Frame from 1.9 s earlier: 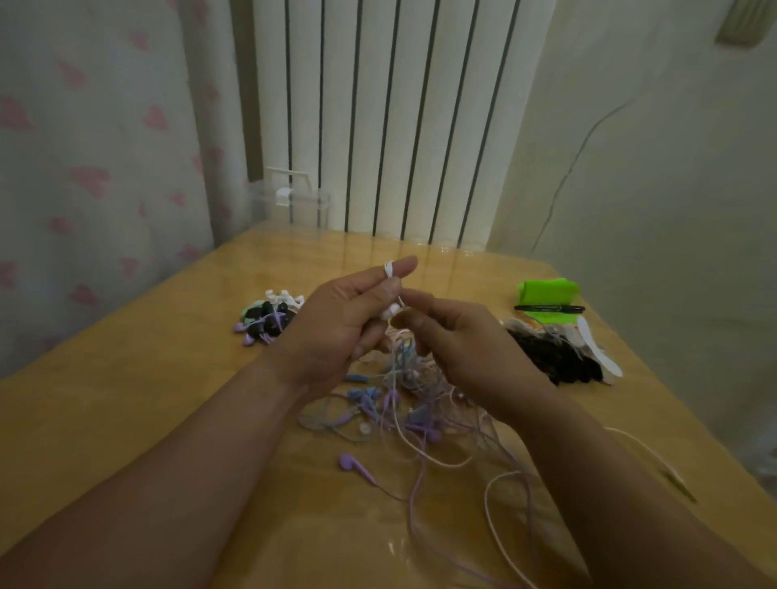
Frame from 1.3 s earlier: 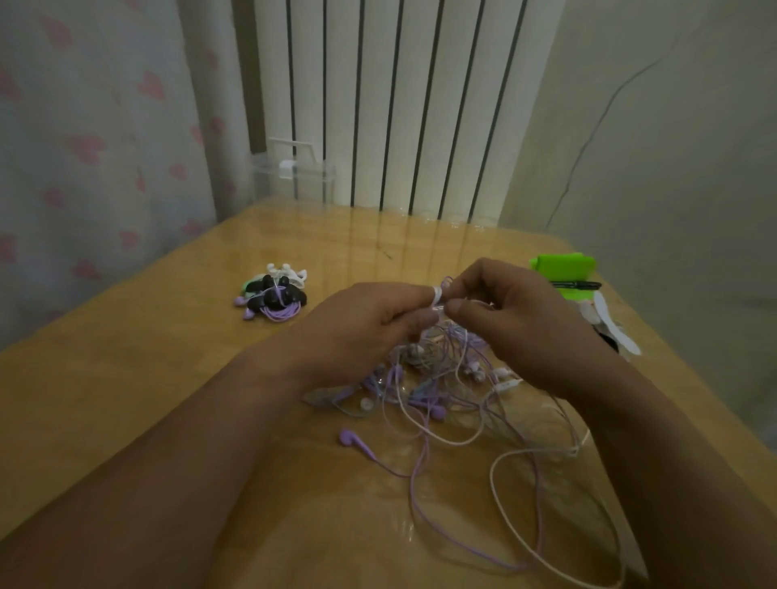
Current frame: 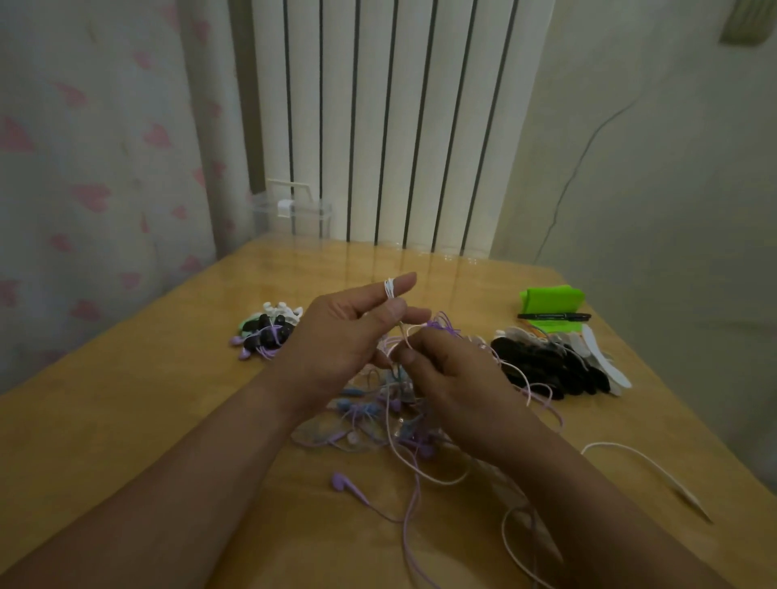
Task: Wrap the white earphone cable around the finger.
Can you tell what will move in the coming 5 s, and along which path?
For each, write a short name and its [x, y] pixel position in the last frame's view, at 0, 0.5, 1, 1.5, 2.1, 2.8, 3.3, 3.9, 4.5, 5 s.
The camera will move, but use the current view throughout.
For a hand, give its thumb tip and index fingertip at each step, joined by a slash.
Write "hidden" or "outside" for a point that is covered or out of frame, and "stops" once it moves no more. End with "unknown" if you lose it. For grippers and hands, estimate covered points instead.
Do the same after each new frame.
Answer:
white earphone cable: [391, 295] [430, 336] [407, 304] [409, 320] [411, 304] [409, 313] [404, 314] [393, 289] [421, 323] [415, 302]
left hand: [396, 304]/[413, 278] [424, 355]/[426, 366] [412, 324]/[441, 293] [409, 333]/[431, 302] [408, 317]/[449, 312] [410, 326]/[424, 289] [399, 325]/[417, 298] [401, 303]/[424, 277] [419, 343]/[435, 333] [412, 314]/[449, 299]
right hand: [403, 347]/[396, 361] [451, 324]/[438, 320] [425, 329]/[414, 344] [410, 351]/[411, 367] [451, 310]/[435, 320] [419, 343]/[417, 362] [444, 320]/[439, 335] [415, 333]/[393, 330] [443, 327]/[435, 328] [446, 316]/[431, 322]

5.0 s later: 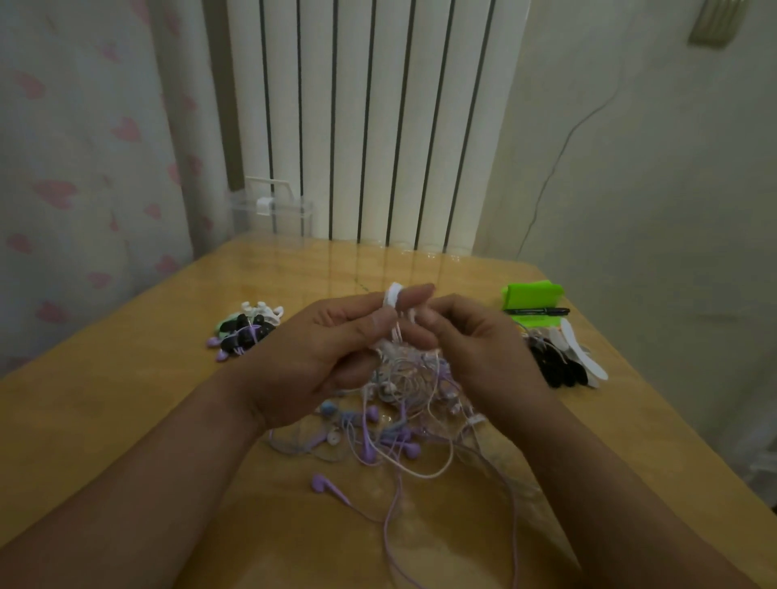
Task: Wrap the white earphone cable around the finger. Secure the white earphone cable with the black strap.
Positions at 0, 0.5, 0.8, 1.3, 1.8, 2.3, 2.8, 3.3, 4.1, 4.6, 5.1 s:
white earphone cable: [393, 299] [385, 303] [401, 331] [391, 299] [392, 306] [380, 307] [383, 312] [381, 310] [371, 304] [379, 303] [427, 328]
black strap: hidden hidden hidden hidden hidden hidden hidden [497, 337] [406, 348] [408, 338] [432, 315]
left hand: [390, 310]/[427, 294] [386, 315]/[404, 293] [399, 344]/[398, 366] [391, 313]/[412, 344] [394, 312]/[410, 352] [378, 310]/[388, 346] [380, 315]/[392, 343] [374, 312]/[408, 328] [360, 299]/[358, 328] [368, 303]/[359, 330] [441, 345]/[446, 360]
right hand: [425, 312]/[411, 318] [401, 341]/[387, 342] [425, 321]/[416, 318] [411, 317]/[399, 310] [401, 331]/[390, 320] [497, 304]/[482, 302] [512, 345]/[493, 333] [503, 341]/[507, 330] [405, 319]/[399, 329] [411, 308]/[415, 313] [446, 298]/[429, 303]

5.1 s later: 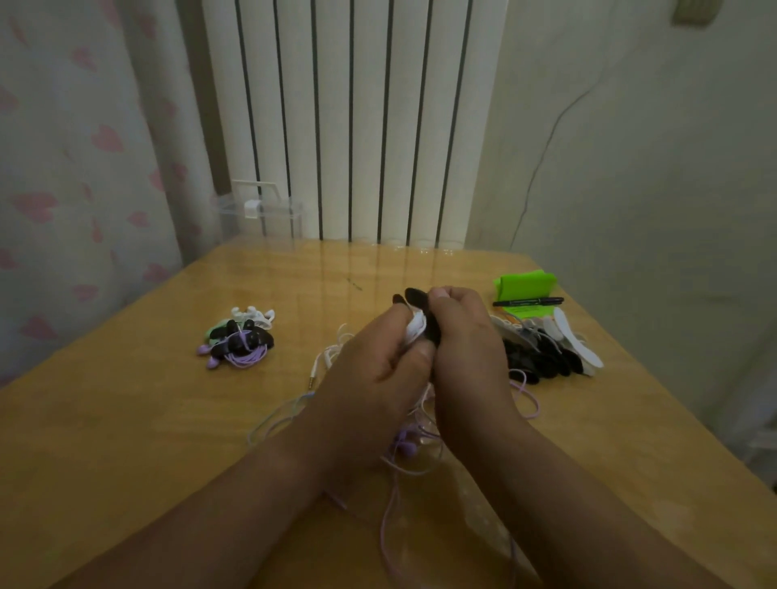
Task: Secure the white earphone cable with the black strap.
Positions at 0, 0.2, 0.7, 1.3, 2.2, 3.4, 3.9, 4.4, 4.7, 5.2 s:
white earphone cable: [415, 324] [404, 337] [378, 334] [387, 342] [384, 345] [393, 313] [400, 317] [404, 301] [400, 300] [390, 328]
black strap: [421, 311] [424, 328] [397, 310] [405, 328] [401, 332] [382, 308] [381, 310] [391, 303] [388, 303] [382, 334]
left hand: [430, 340]/[436, 355] [451, 385]/[443, 357] [373, 299]/[397, 322] [398, 320]/[424, 341] [385, 324]/[405, 340] [373, 313]/[402, 296] [379, 309]/[397, 303] [389, 314]/[387, 296] [396, 322]/[385, 300] [371, 318]/[385, 321]
right hand: [434, 293]/[418, 298] [426, 303]/[406, 293] [397, 313]/[389, 312] [405, 314]/[401, 324] [394, 319]/[396, 334] [394, 319]/[389, 284] [390, 321]/[386, 290] [387, 326]/[407, 292] [389, 331]/[400, 296] [407, 316]/[391, 321]

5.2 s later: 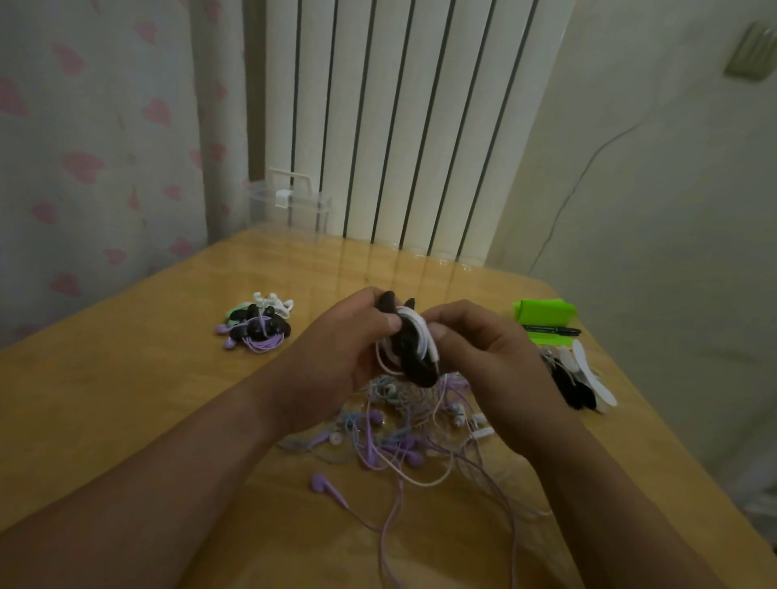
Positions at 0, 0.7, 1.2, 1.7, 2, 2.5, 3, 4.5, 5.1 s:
white earphone cable: [415, 336] [374, 334] [365, 327] [371, 326] [359, 337] [360, 336] [362, 329] [374, 325] [393, 312]
black strap: [407, 341] [372, 341] [368, 336] [372, 334] [363, 341] [367, 340] [373, 329] [369, 327] [388, 313]
left hand: [398, 324]/[413, 329] [378, 309]/[402, 326] [373, 315]/[362, 330] [381, 295]/[410, 308] [377, 314]/[397, 317] [378, 317]/[407, 320] [370, 309]/[394, 303] [383, 307]/[375, 279] [370, 290]/[386, 291]
right hand: [434, 327]/[417, 329] [395, 345]/[394, 340] [364, 372]/[385, 357] [367, 372]/[386, 357] [371, 367]/[380, 356] [377, 358]/[389, 335] [404, 341]/[411, 319] [367, 350]/[382, 316] [409, 333]/[410, 320]

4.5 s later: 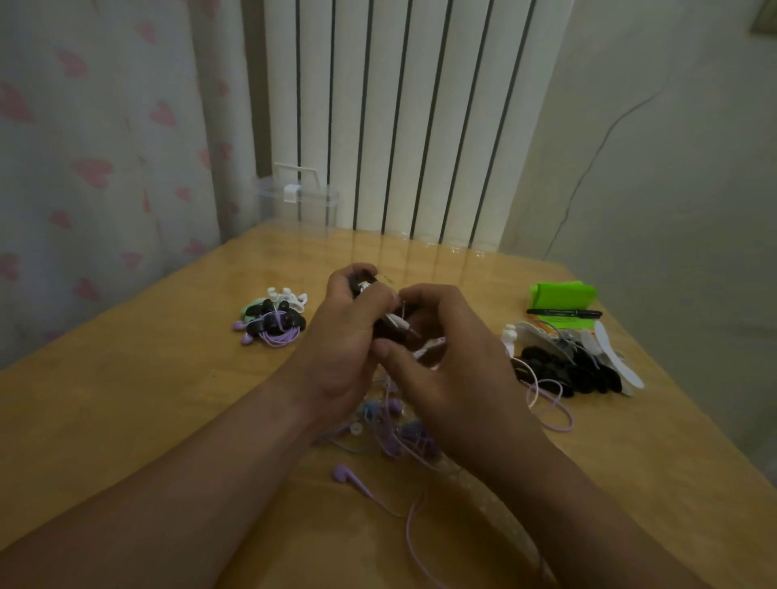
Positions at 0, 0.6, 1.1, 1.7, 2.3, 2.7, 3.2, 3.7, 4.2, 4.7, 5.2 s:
white earphone cable: [388, 313] [407, 300] [416, 312] [402, 305] [413, 339] [421, 348] [427, 351] [427, 340] [430, 342] [430, 334] [431, 335]
black strap: [384, 316] [402, 301] [432, 312] [417, 296] [406, 340] [418, 348] [424, 354] [421, 342] [420, 339] [437, 345] [421, 336]
left hand: [397, 295]/[388, 267] [383, 279]/[399, 279] [413, 303]/[410, 313] [401, 292]/[420, 293] [418, 346]/[441, 340] [418, 351]/[430, 353] [436, 353]/[439, 354] [438, 343]/[435, 351] [431, 345]/[422, 345] [420, 325]/[439, 337] [434, 327]/[451, 330]
right hand: [383, 339]/[397, 304] [425, 320]/[426, 307] [448, 327]/[441, 311] [440, 319]/[446, 323] [428, 340]/[428, 334] [436, 334]/[434, 336] [435, 333]/[437, 338] [436, 321]/[441, 324] [430, 319]/[447, 334] [443, 313]/[454, 329] [441, 321]/[445, 329]

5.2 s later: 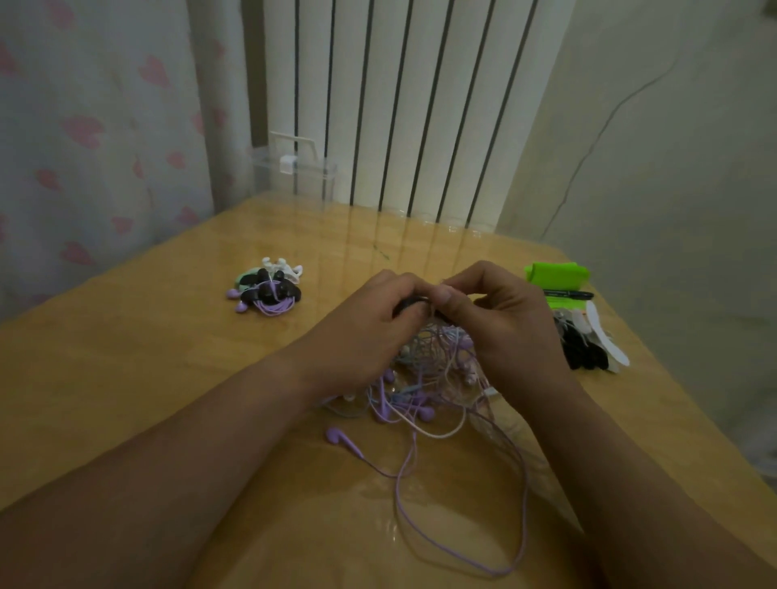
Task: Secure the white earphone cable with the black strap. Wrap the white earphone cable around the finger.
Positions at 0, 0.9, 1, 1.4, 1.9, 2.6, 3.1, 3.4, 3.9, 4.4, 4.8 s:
white earphone cable: [426, 305] [398, 292] [396, 294] [408, 303] [436, 313] [450, 312] [291, 247] [274, 264] [278, 278] stops
black strap: [416, 305] [386, 295] [385, 297] [400, 304] [445, 312] [475, 299] [295, 239] [280, 267] [277, 276] stops
left hand: [430, 297]/[446, 301] [418, 303]/[412, 304] [417, 302]/[411, 304] [428, 313]/[409, 308] [436, 317]/[423, 300] [427, 301]/[422, 295] [283, 233]/[270, 242] [283, 267]/[265, 270] [319, 287]/[314, 264] [328, 318]/[340, 314] [343, 304]/[354, 304]
right hand: [436, 291]/[441, 299] [420, 285]/[434, 298] [418, 288]/[426, 297] [425, 288]/[436, 305] [438, 281]/[450, 300] [441, 268]/[431, 298] [438, 277]/[429, 285] [457, 272]/[441, 287] [475, 270]/[453, 288] [519, 275]/[502, 278] [533, 432]/[511, 412]

